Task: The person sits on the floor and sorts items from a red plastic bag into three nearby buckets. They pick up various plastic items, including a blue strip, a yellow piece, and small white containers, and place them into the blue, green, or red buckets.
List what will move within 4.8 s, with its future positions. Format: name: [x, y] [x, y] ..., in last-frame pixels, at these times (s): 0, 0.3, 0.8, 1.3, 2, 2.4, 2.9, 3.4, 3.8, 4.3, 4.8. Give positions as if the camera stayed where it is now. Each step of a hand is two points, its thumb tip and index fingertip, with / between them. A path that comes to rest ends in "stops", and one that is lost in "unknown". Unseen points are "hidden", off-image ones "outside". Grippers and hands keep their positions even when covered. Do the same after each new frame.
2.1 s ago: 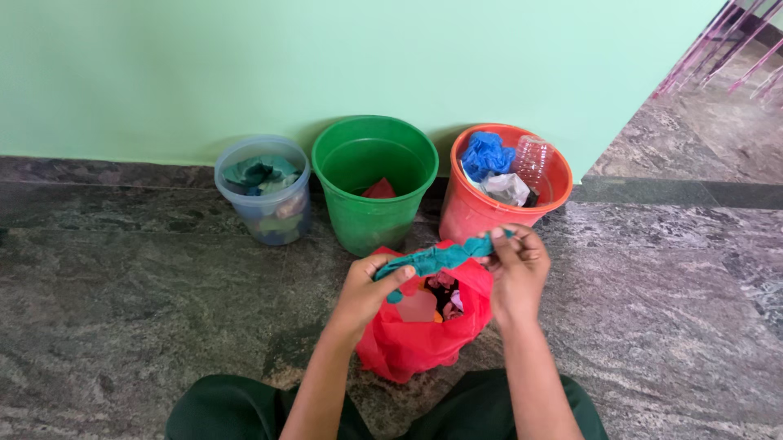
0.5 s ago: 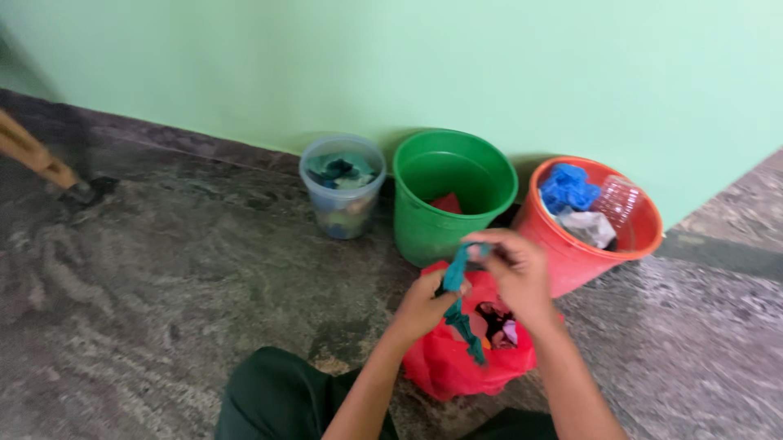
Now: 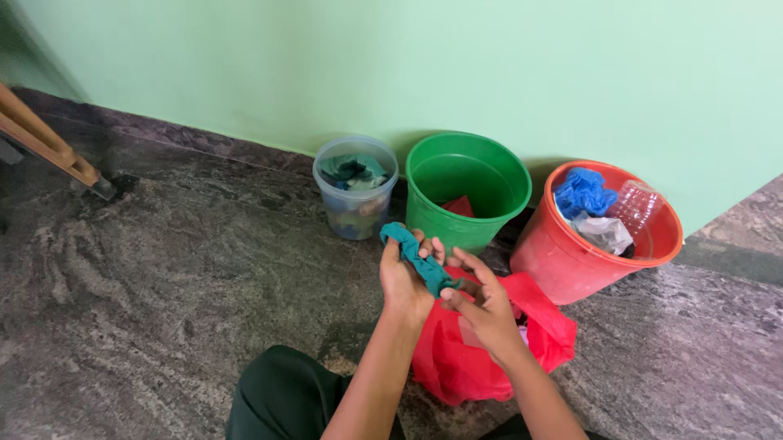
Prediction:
teal fabric strip: [418, 259] [422, 259] [458, 271] [431, 251] [362, 187] [346, 177] [335, 177] stops
yellow fabric scrap: hidden hidden hidden hidden hidden hidden hidden hidden [488, 269] [496, 289] [512, 286]
red bag: [487, 350] [487, 350] [487, 350] [487, 350] [487, 350] [487, 350] [487, 350] [496, 327] [473, 357] stops
left hand: [396, 228]/[405, 231] [399, 244]/[419, 232] [452, 271]/[442, 241] [427, 258]/[428, 242] [367, 194]/[364, 182] [355, 186]/[353, 173] [448, 286]/[454, 283] [455, 315]/[464, 294] [472, 287]/[477, 269] [488, 294]/[491, 266] [479, 290]/[481, 263]
right hand: [447, 298]/[456, 256] [431, 289]/[444, 246] [469, 277]/[449, 257] [446, 280]/[436, 252] [479, 293]/[478, 283] [486, 355]/[487, 350] [473, 331]/[473, 324] [476, 325]/[471, 315] [505, 288]/[505, 273] [512, 300]/[517, 279] [540, 291]/[556, 266]

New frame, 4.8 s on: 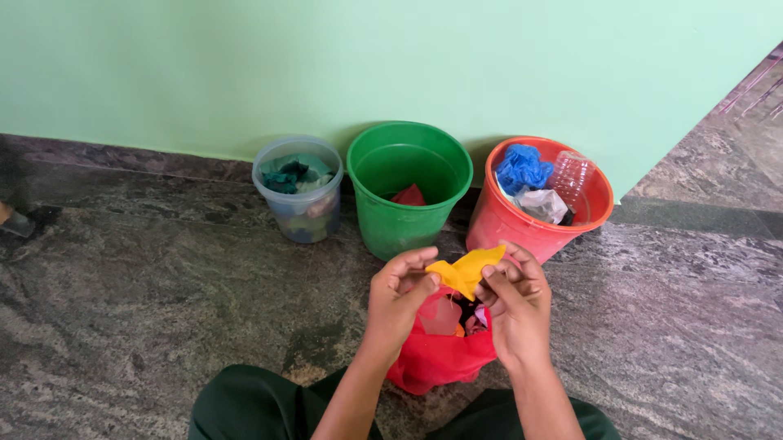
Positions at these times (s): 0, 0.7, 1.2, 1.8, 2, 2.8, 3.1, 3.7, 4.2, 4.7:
yellow fabric scrap: [466, 270] [469, 262] [441, 272] [450, 275] [460, 273] [451, 275] [450, 290] [451, 299] [455, 299] [437, 287]
left hand: [435, 278]/[434, 251] [410, 263]/[414, 253] [403, 262]/[400, 237] [411, 261]/[415, 240] [418, 267]/[418, 241] [438, 279]/[437, 270] [441, 286]/[429, 252] [441, 295]/[436, 256] [442, 300]/[454, 274] [423, 286]/[424, 275]
right hand: [492, 271]/[505, 244] [508, 263]/[524, 236] [490, 271]/[503, 236] [454, 283]/[450, 278] [477, 273]/[466, 277] [463, 292]/[474, 269] [467, 278]/[478, 251] [458, 282]/[454, 259] [465, 273]/[460, 260] [458, 295]/[441, 285]

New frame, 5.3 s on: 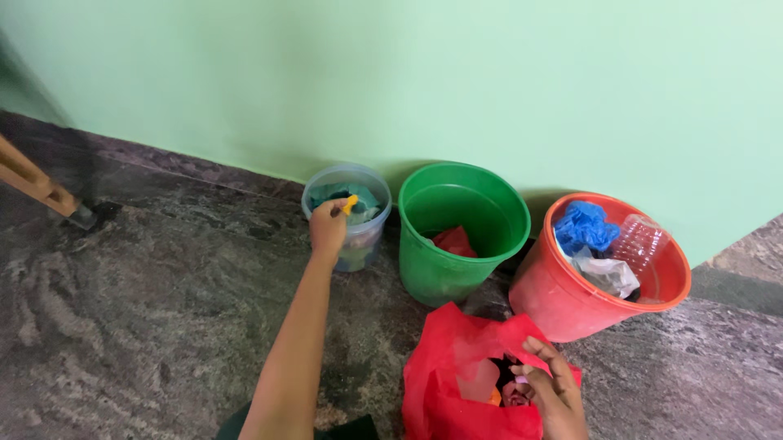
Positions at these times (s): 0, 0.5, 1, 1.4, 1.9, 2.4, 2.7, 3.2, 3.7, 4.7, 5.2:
yellow fabric scrap: [350, 204] [356, 220] [356, 220] [356, 220] [356, 220] [356, 220] [356, 220] hidden hidden hidden hidden
translucent plastic sheet: [477, 380] [477, 380] [477, 380] [458, 371] [621, 280] [597, 233] [587, 246] [580, 264] stops
crumpled orange and white wrapper: hidden hidden hidden hidden hidden hidden hidden hidden hidden [480, 436] [510, 432]
red bag: [483, 376] [483, 376] [482, 381] [479, 381] [485, 392] [486, 389] [486, 393] [478, 393] [483, 408] [487, 404] [489, 423]
left hand: [340, 211]/[345, 199] [436, 338]/[441, 335] [426, 386]/[425, 385] [429, 393]/[437, 347] [440, 379]/[453, 348] [437, 381]/[451, 352] [441, 381]/[454, 350] [427, 415]/[437, 397] [428, 429]/[432, 425] outside/[479, 426] outside/[498, 415]
right hand: [532, 370]/[532, 343] [518, 398]/[502, 392] [466, 392]/[471, 350] [481, 373]/[470, 351] [655, 298]/[659, 284] [618, 239]/[621, 218] [604, 262]/[613, 233] [472, 429]/[475, 397] outside outside outside/[553, 422]

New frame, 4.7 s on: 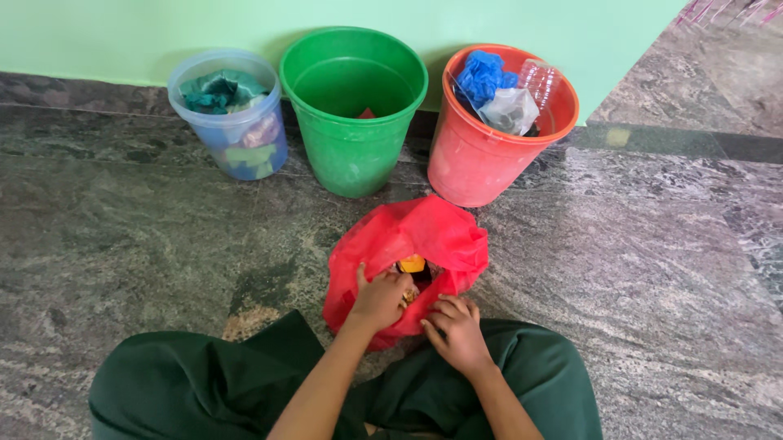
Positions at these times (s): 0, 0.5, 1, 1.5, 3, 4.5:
crumpled orange and white wrapper: [407, 296] [422, 270] [414, 265] [394, 292] hidden hidden
left hand: [400, 304]/[406, 288] [423, 286]/[409, 259] [395, 277]/[391, 248] [372, 282]/[410, 280] [395, 293]/[412, 265] [333, 288]/[338, 274]
right hand: [424, 327]/[428, 321] [453, 279]/[457, 253] [428, 267]/[418, 258] [402, 280]/[401, 276] [393, 351]/[391, 318] [459, 222]/[450, 192]

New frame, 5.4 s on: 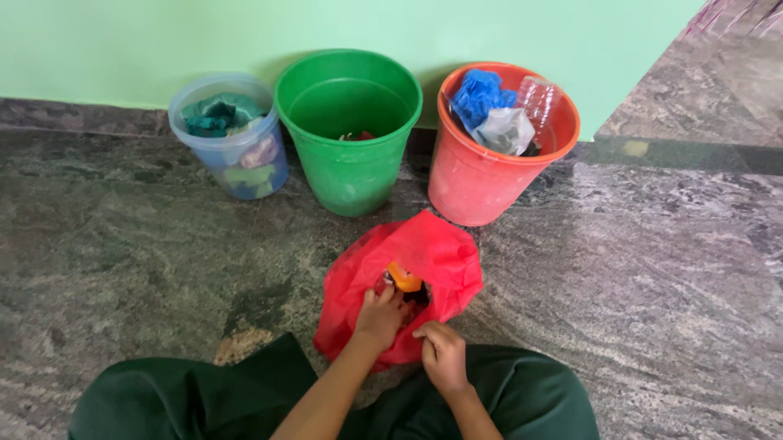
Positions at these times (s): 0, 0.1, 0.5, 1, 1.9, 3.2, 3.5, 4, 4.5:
crumpled silver printed wrapper: hidden hidden [391, 288] [381, 291] [346, 295] [357, 279] [392, 103] hidden hidden
left hand: [404, 318]/[411, 301] [396, 319]/[400, 313] [408, 317]/[404, 305] [382, 282]/[386, 279] [332, 268]/[377, 275] [327, 253]/[351, 238] [264, 273]/[301, 255] [271, 284]/[296, 272] [283, 299]/[303, 288]
right hand: [430, 338]/[420, 333] [431, 339]/[421, 334] [435, 344]/[425, 340] [411, 327]/[401, 301] [336, 309]/[336, 268] [393, 261]/[390, 291] [407, 75]/[405, 89] [411, 160]/[397, 155] [397, 304]/[387, 295]

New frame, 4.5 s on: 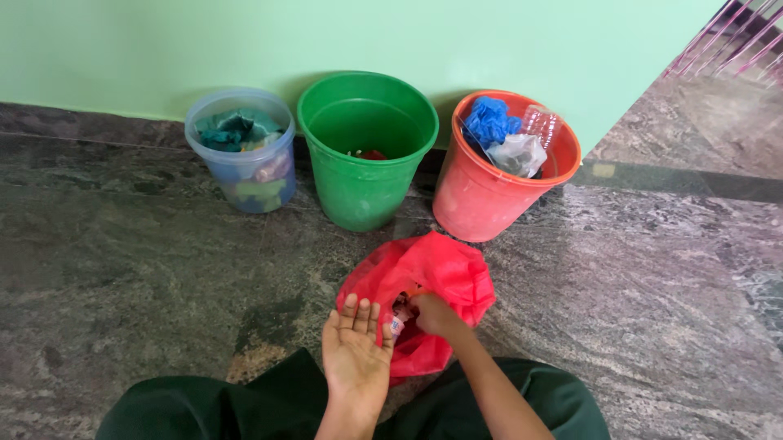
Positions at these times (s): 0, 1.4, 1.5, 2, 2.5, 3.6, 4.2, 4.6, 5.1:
crumpled silver and white wrapper: [405, 307] [393, 329] [388, 335] [417, 331] [448, 327] [420, 371] hidden hidden hidden
left hand: [334, 313]/[353, 302] [373, 293]/[399, 323] [374, 302]/[389, 335] [446, 324]/[448, 286] [445, 317]/[448, 287] [343, 318]/[354, 266] [343, 315]/[366, 277] [392, 315]/[427, 290] [455, 350]/[481, 329]
right hand: [419, 316]/[408, 308] [430, 336]/[436, 314] [432, 343]/[442, 313] [433, 340]/[443, 288] [440, 330]/[446, 278] [410, 369]/[412, 329] [381, 323]/[395, 286] [454, 343]/[446, 312] [488, 348]/[514, 342]

